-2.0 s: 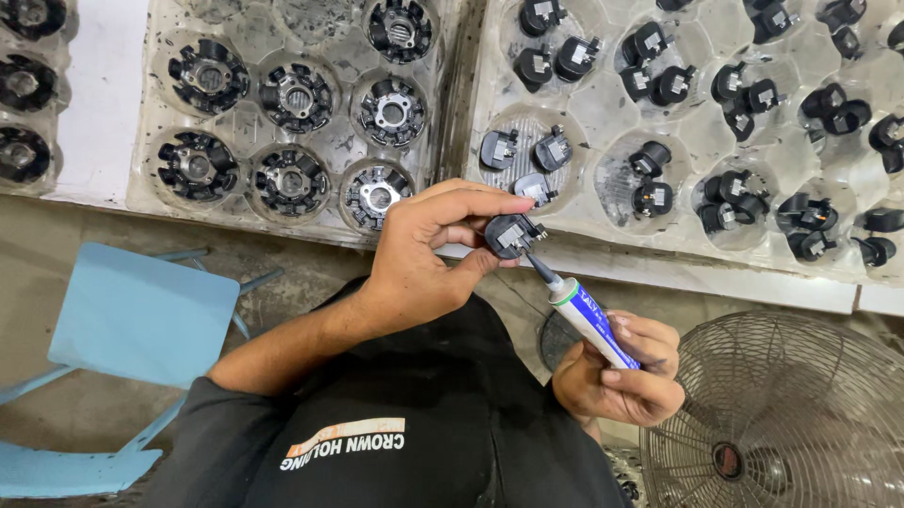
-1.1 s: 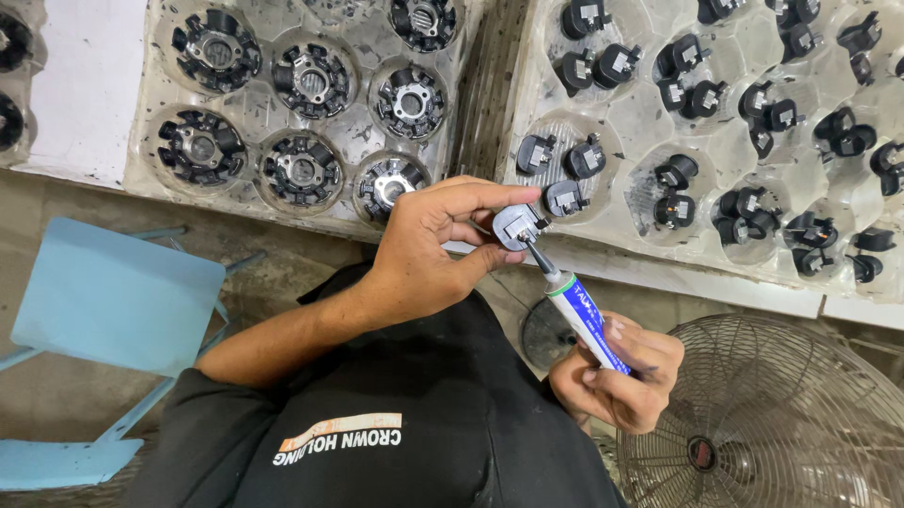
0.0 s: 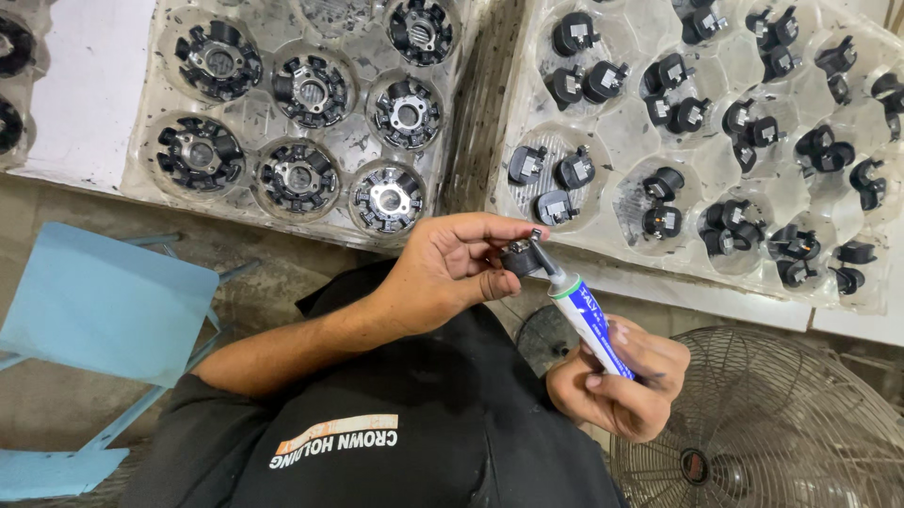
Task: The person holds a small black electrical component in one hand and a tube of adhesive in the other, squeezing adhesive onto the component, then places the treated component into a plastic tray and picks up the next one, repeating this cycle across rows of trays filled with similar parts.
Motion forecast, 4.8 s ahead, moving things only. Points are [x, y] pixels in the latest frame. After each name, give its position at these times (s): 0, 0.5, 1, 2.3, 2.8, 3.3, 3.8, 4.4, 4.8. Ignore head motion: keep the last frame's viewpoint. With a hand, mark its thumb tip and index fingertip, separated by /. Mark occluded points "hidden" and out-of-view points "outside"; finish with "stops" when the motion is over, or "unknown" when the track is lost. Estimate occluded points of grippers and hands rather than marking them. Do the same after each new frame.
blue and white adhesive tube: [588, 317] [595, 316] [605, 316] [803, 342] [782, 339] [774, 351] [736, 353] [718, 356] [704, 355]
small black coil component: [521, 255] [525, 252] [527, 253] [681, 231] [666, 225] [650, 220] [634, 214] stops
small black coil component: [661, 222] [661, 222] [661, 222] hidden hidden [739, 294] [675, 298] [660, 300] [653, 302]
left hand: [514, 285]/[534, 232] [514, 268]/[544, 233] [524, 270]/[548, 229] [690, 255]/[715, 223] [694, 240]/[726, 220] [767, 308]/[806, 288] [680, 314]/[707, 283] [661, 314]/[690, 282] [652, 320]/[682, 283]
right hand: [565, 348]/[607, 371] [561, 364]/[611, 368] [589, 354]/[624, 363] [820, 360]/[831, 385] [796, 358]/[808, 379] [792, 376]/[797, 380] [752, 363]/[782, 387] [728, 366]/[756, 390] [704, 384]/[737, 396]

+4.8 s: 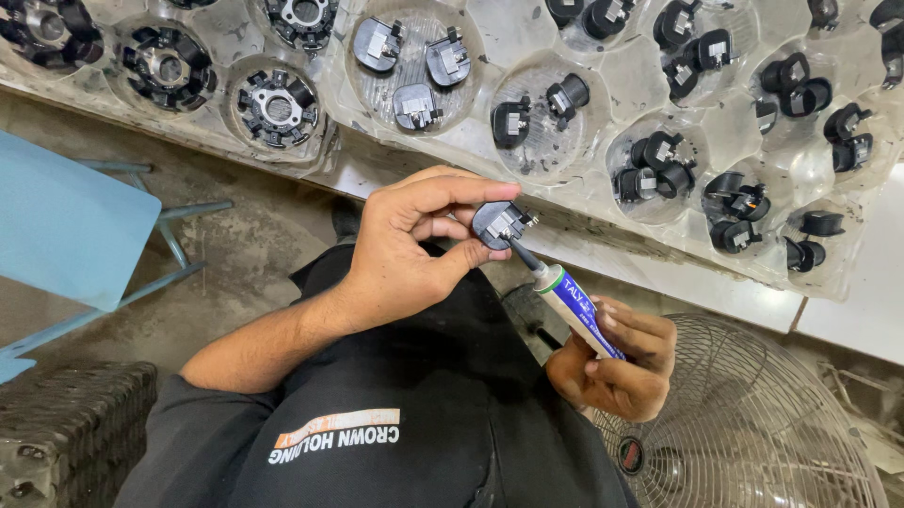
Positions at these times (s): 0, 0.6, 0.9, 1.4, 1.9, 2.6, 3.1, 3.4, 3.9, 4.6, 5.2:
blue and white adhesive tube: [572, 305] [568, 309] [562, 307] [570, 300] [570, 295] [649, 336] [667, 316] [662, 316] [649, 305] [629, 287] [577, 292]
small black coil component: [497, 224] [488, 227] [486, 227] [504, 243] [498, 238] [513, 180] [587, 155] [554, 156] stops
small black coil component: [568, 96] [568, 96] [568, 96] [568, 96] [568, 96] [568, 96] hidden hidden hidden [539, 121] [473, 207]
left hand: [486, 243]/[513, 191] [479, 246]/[501, 194] [481, 248]/[498, 193] [493, 269]/[512, 214] [478, 253]/[506, 215] [522, 210]/[526, 144] [566, 146]/[588, 132] [548, 139]/[550, 132] [591, 95]/[626, 47] [536, 131]/[552, 94] [474, 225]/[479, 171]
right hand: [564, 338]/[602, 357] [552, 347]/[599, 357] [555, 344]/[598, 358] [545, 370]/[604, 350] [549, 359]/[605, 345] [663, 344]/[670, 388] [672, 338]/[691, 370] [667, 339]/[686, 370] [658, 325]/[680, 359] [640, 313]/[659, 336] [586, 305]/[618, 329]

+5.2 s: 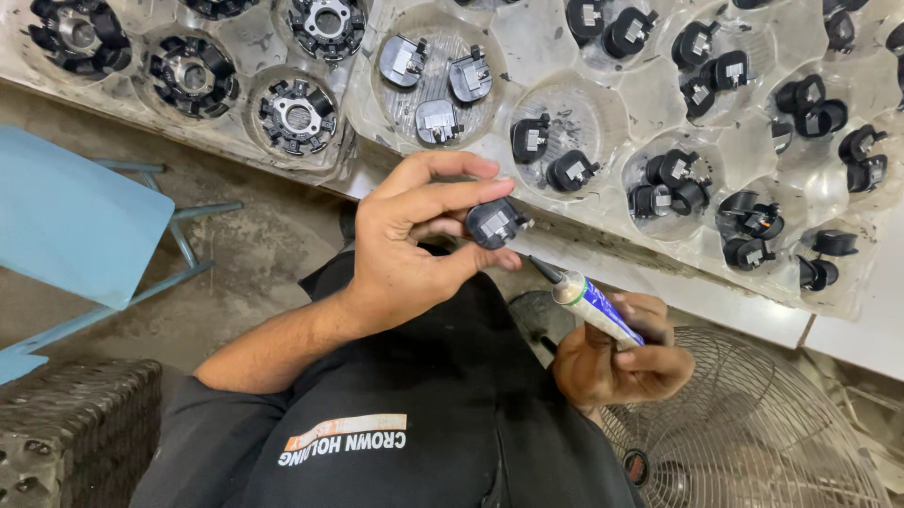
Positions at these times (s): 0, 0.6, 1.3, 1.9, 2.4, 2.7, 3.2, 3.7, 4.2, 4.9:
blue and white adhesive tube: [593, 308] [573, 307] [581, 310] [585, 306] [587, 306] [585, 302] [587, 294] [672, 326] [667, 333] [649, 313]
small black coil component: [494, 223] [496, 233] [500, 232] [505, 236] [515, 253] [511, 246] [508, 241] [555, 232] [609, 90] [585, 99]
left hand: [496, 241]/[504, 190] [486, 247]/[504, 201] [486, 246]/[509, 198] [503, 265]/[515, 201] [501, 272]/[525, 224] [493, 264]/[521, 220] [491, 255]/[521, 220] [544, 241]/[581, 211] [592, 95]/[636, 73] [563, 77]/[611, 76]
right hand: [602, 321]/[633, 346] [582, 313]/[606, 356] [570, 347]/[612, 362] [594, 319]/[619, 357] [592, 328]/[617, 357] [585, 344]/[618, 355] [563, 329]/[611, 344] [682, 335]/[695, 380] [675, 351]/[686, 387] [653, 332]/[672, 366]

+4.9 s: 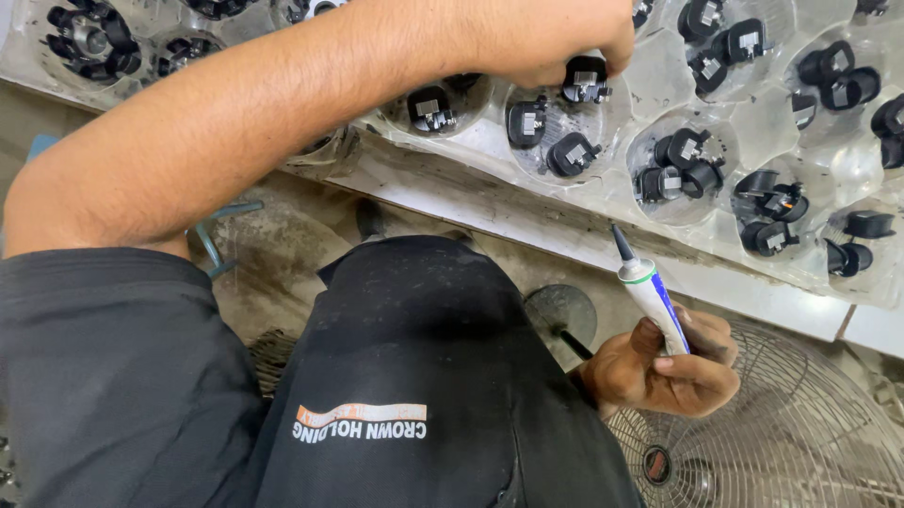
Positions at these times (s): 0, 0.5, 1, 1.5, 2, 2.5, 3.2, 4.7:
blue and white adhesive tube: [654, 301] [646, 299] [650, 304] [718, 354] [748, 360] [675, 320] [652, 319] [620, 314]
small black coil component: [660, 183] [660, 183] [660, 183] [676, 199] [698, 220] [584, 261] [567, 233] [555, 227]
left hand: [559, 56]/[609, 52] [548, 66]/[601, 73] [568, 71]/[644, 37] [674, 163]/[691, 152] [681, 222]/[731, 197] [571, 272]/[591, 224] [539, 247]/[581, 201] [537, 241]/[575, 193]
right hand: [657, 319]/[679, 356] [648, 318]/[669, 351] [651, 324]/[670, 355] [724, 371]/[724, 404] [751, 375]/[748, 403] [692, 337]/[710, 365] [663, 327]/[692, 357] [614, 338]/[640, 364]

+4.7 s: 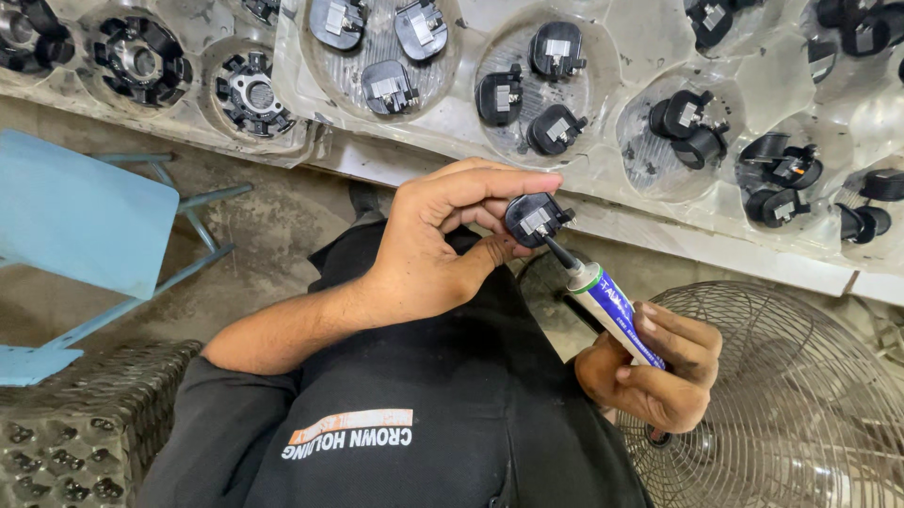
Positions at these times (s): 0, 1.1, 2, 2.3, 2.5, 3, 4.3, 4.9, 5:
blue and white adhesive tube: [610, 308] [624, 304] [620, 304] [621, 304] [691, 332] [778, 342] [730, 320] [570, 309] [557, 308]
small black coil component: [534, 219] [538, 226] [540, 242] [539, 240] [564, 249] [662, 157] [648, 171] stops
small black coil component: [684, 113] [684, 113] [684, 113] [684, 113] [684, 113] hidden [628, 232] [447, 245] [437, 241]
left hand: [513, 237]/[550, 185] [537, 256]/[558, 190] [526, 260]/[555, 216] [525, 253]/[559, 214] [564, 269]/[596, 212] [660, 142]/[698, 143] [614, 267]/[655, 217] [436, 264]/[445, 211] [424, 257]/[435, 205]
right hand: [603, 335]/[631, 360] [626, 310]/[635, 360] [611, 317]/[639, 355] [626, 315]/[646, 358] [681, 338]/[721, 380] [782, 363]/[784, 399] [740, 342]/[750, 365] [585, 316]/[624, 351] [561, 322]/[608, 349]

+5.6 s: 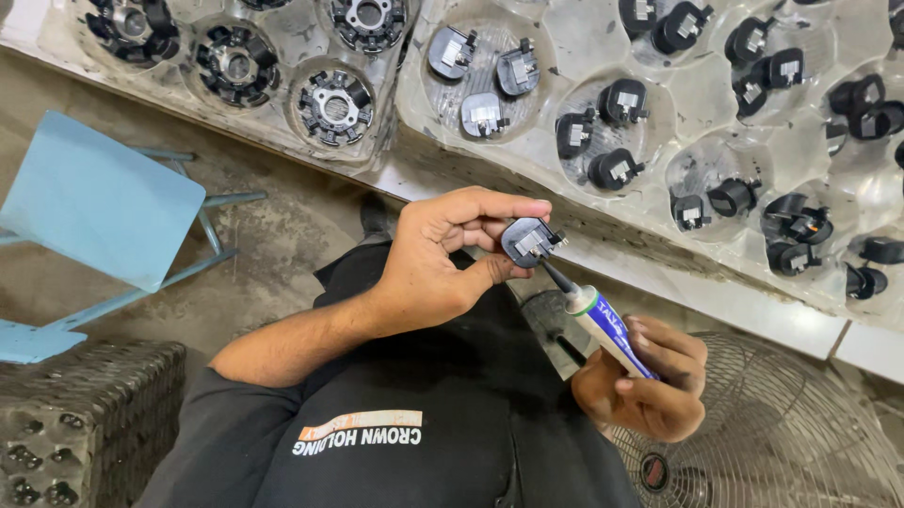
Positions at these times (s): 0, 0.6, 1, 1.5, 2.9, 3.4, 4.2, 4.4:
blue and white adhesive tube: [605, 327] [597, 332] [598, 335] [626, 341] [757, 380] [791, 376] [834, 379] [798, 357]
small black coil component: [527, 241] [523, 248] [523, 249] [538, 274] [752, 183] [792, 188] [860, 197] [860, 197]
small black coil component: [732, 198] [732, 198] [732, 198] [732, 198] [732, 198] [732, 198] [798, 267] [670, 269]
left hand: [518, 255]/[540, 208] [513, 265]/[537, 214] [516, 269]/[535, 216] [528, 298]/[549, 241] [723, 189]/[792, 164] [725, 154]/[736, 148] [844, 319]/[864, 295] [751, 302]/[754, 275]
right hand: [595, 374]/[635, 375] [593, 348]/[624, 381] [596, 346]/[621, 386] [638, 356]/[649, 392] [775, 392]/[775, 435] [800, 383]/[806, 424] [843, 393]/[845, 418] [806, 374]/[821, 392]

